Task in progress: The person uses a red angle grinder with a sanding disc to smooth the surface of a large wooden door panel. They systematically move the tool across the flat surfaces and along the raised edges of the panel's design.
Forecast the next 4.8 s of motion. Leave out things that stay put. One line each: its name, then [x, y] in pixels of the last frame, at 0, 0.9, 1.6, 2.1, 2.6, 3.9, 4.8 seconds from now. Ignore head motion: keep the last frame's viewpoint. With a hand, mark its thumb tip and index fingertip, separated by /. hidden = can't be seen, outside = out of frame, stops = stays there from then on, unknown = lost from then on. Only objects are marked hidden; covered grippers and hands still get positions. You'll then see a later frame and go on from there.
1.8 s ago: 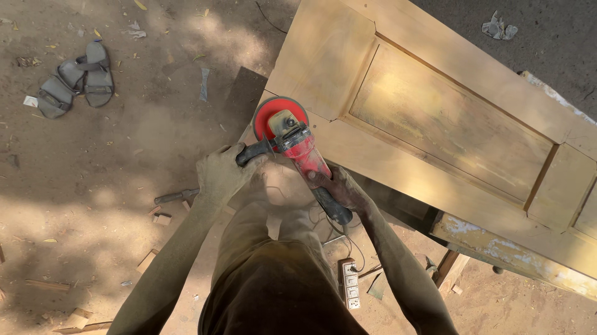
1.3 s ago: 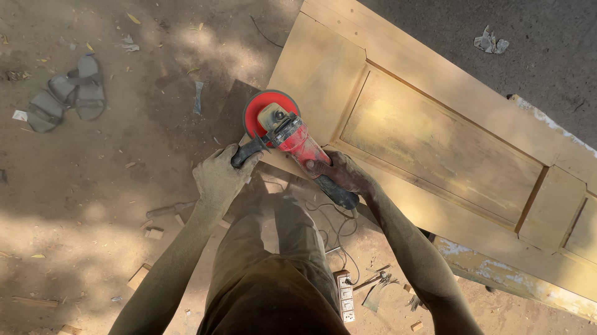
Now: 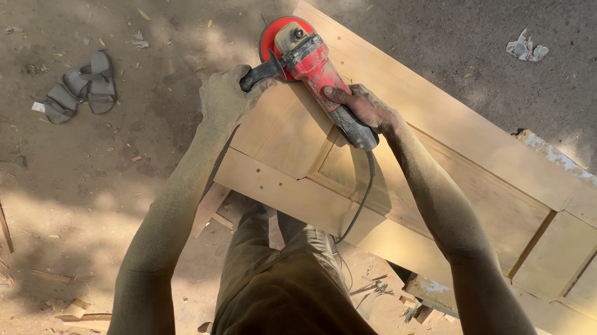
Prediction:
red angle grinder with sanding disc: [314, 71] [303, 157] [395, 57] [347, 105] [302, 153] [392, 108] [493, 207]
left hand: [273, 82]/[249, 86] [264, 168]/[245, 161] [354, 51]/[330, 51] [309, 112]/[286, 109] [262, 164]/[242, 163] [354, 102]/[328, 97] [477, 184]/[465, 165]
right hand: [326, 90]/[332, 107] [311, 181]/[316, 183] [401, 77]/[391, 98] [356, 130]/[355, 145] [311, 176]/[318, 180] [398, 132]/[384, 143] [491, 223]/[465, 226]

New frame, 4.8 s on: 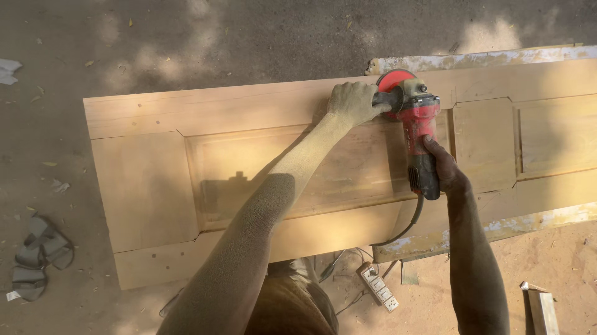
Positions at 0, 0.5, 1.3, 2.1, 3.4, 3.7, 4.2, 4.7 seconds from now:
red angle grinder with sanding disc: [419, 121] [345, 137] [259, 131] [447, 137] [343, 115] [298, 107] [335, 109] [442, 104]
left hand: [388, 111]/[369, 100] [308, 137]/[292, 135] [225, 149]/[205, 146] [418, 130]/[401, 116] [310, 113]/[287, 101] [260, 114]/[236, 104] [297, 110]/[274, 97] [413, 99]/[388, 86]
right hand: [427, 137]/[411, 151] [355, 148]/[354, 167] [272, 152]/[283, 165] [450, 158]/[431, 174] [351, 137]/[341, 152] [315, 128]/[308, 141] [348, 129]/[340, 144] [450, 126]/[429, 149]

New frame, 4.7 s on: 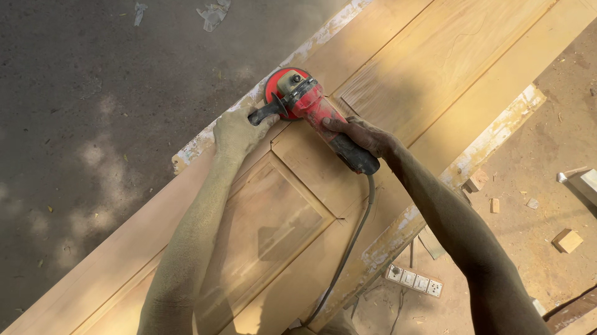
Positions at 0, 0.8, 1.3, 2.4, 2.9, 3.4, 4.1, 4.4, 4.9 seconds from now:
red angle grinder with sanding disc: [311, 105] [354, 87] [273, 135] [354, 118] [357, 110] [252, 162] [286, 147] [328, 112] [383, 67]
left hand: [280, 121]/[260, 120] [318, 89]/[298, 85] [236, 148]/[218, 142] [318, 124]/[299, 121] [320, 118]/[296, 119] [218, 183]/[195, 180] [253, 170]/[228, 172] [296, 126]/[270, 129] [348, 73]/[319, 71]
right hand: [326, 121]/[335, 142] [367, 101]/[367, 127] [283, 154]/[294, 170] [366, 136]/[365, 155] [367, 131]/[366, 150] [265, 182]/[279, 192] [301, 170]/[309, 178] [343, 129]/[348, 149] [397, 86]/[391, 108]

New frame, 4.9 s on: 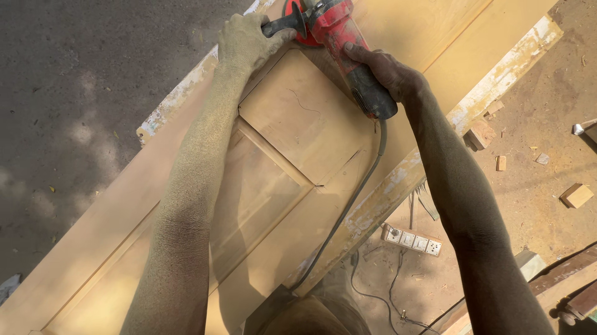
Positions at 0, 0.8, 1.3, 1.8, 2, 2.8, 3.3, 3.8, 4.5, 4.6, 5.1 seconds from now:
red angle grinder with sanding disc: [334, 26] [187, 153] [203, 139] [336, 119] [367, 138] [335, 150] [256, 117] [312, 164] [384, 194] [383, 182] [313, 116]
left hand: [295, 38]/[268, 39] [157, 179]/[141, 179] [170, 160]/[152, 158] [300, 121]/[278, 120] [331, 140]/[308, 135] [300, 153]/[278, 148] [221, 128]/[201, 125] [277, 172]/[257, 171] [349, 187]/[328, 174] [348, 175]/[326, 165] [278, 123]/[255, 122]
right hand: [348, 47]/[351, 74] [199, 176]/[224, 184] [210, 162]/[233, 174] [347, 137]/[349, 161] [377, 159]/[373, 178] [344, 173]/[346, 191] [265, 142]/[279, 161] [325, 185]/[331, 200] [390, 212]/[384, 226] [389, 202]/[381, 215] [324, 142]/[329, 162]

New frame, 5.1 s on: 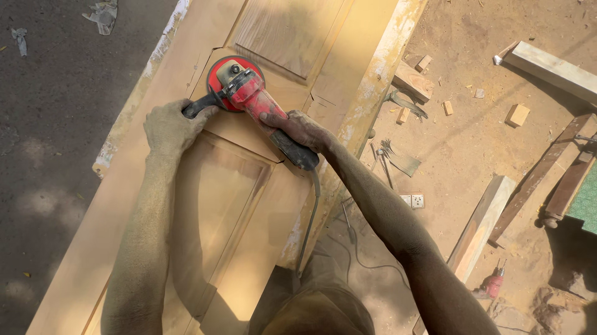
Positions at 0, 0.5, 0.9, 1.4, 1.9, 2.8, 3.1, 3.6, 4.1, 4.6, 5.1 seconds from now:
red angle grinder with sanding disc: [252, 97] [353, 135] [338, 130] [350, 142] [347, 123] [363, 135] [359, 138] [277, 76] [196, 116] [158, 177] [99, 256]
left hand: [220, 110]/[200, 114] [318, 137]/[295, 138] [307, 138]/[284, 139] [317, 144]/[296, 144] [314, 125]/[293, 123] [327, 136]/[308, 134] [324, 138]/[302, 136] [243, 89]/[222, 96] [171, 143]/[154, 147] [136, 209]/[132, 217] [97, 287]/[101, 300]
right hand: [267, 118]/[280, 138] [363, 153]/[363, 170] [351, 151]/[354, 168] [362, 160]/[360, 176] [354, 143]/[353, 162] [371, 154]/[369, 171] [367, 154]/[368, 175] [291, 92]/[303, 113] [213, 133]/[239, 143] [175, 187]/[207, 188] [116, 260]/[151, 245]

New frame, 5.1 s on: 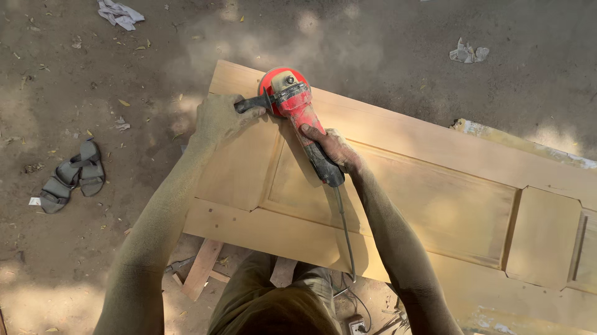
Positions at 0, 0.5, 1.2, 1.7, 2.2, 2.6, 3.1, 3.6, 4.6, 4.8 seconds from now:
red angle grinder with sanding disc: [297, 107] [234, 98] [216, 167] [222, 182] [241, 128] [245, 100] [323, 102] [424, 136] [403, 123] [340, 102]
left hand: [265, 116]/[241, 118] [200, 113]/[180, 120] [186, 190]/[172, 195] [195, 209]/[182, 215] [210, 150]/[192, 163] [212, 117]/[194, 128] [287, 111]/[265, 118] [393, 127]/[370, 124] [370, 116]/[347, 110] [304, 107]/[289, 111]
right hand: [304, 128]/[308, 147] [243, 118]/[260, 137] [225, 186]/[242, 189] [233, 198]/[243, 197] [255, 146]/[272, 155] [259, 115]/[276, 133] [335, 120]/[338, 139] [432, 153]/[422, 171] [408, 141]/[400, 162] [351, 122]/[351, 142]

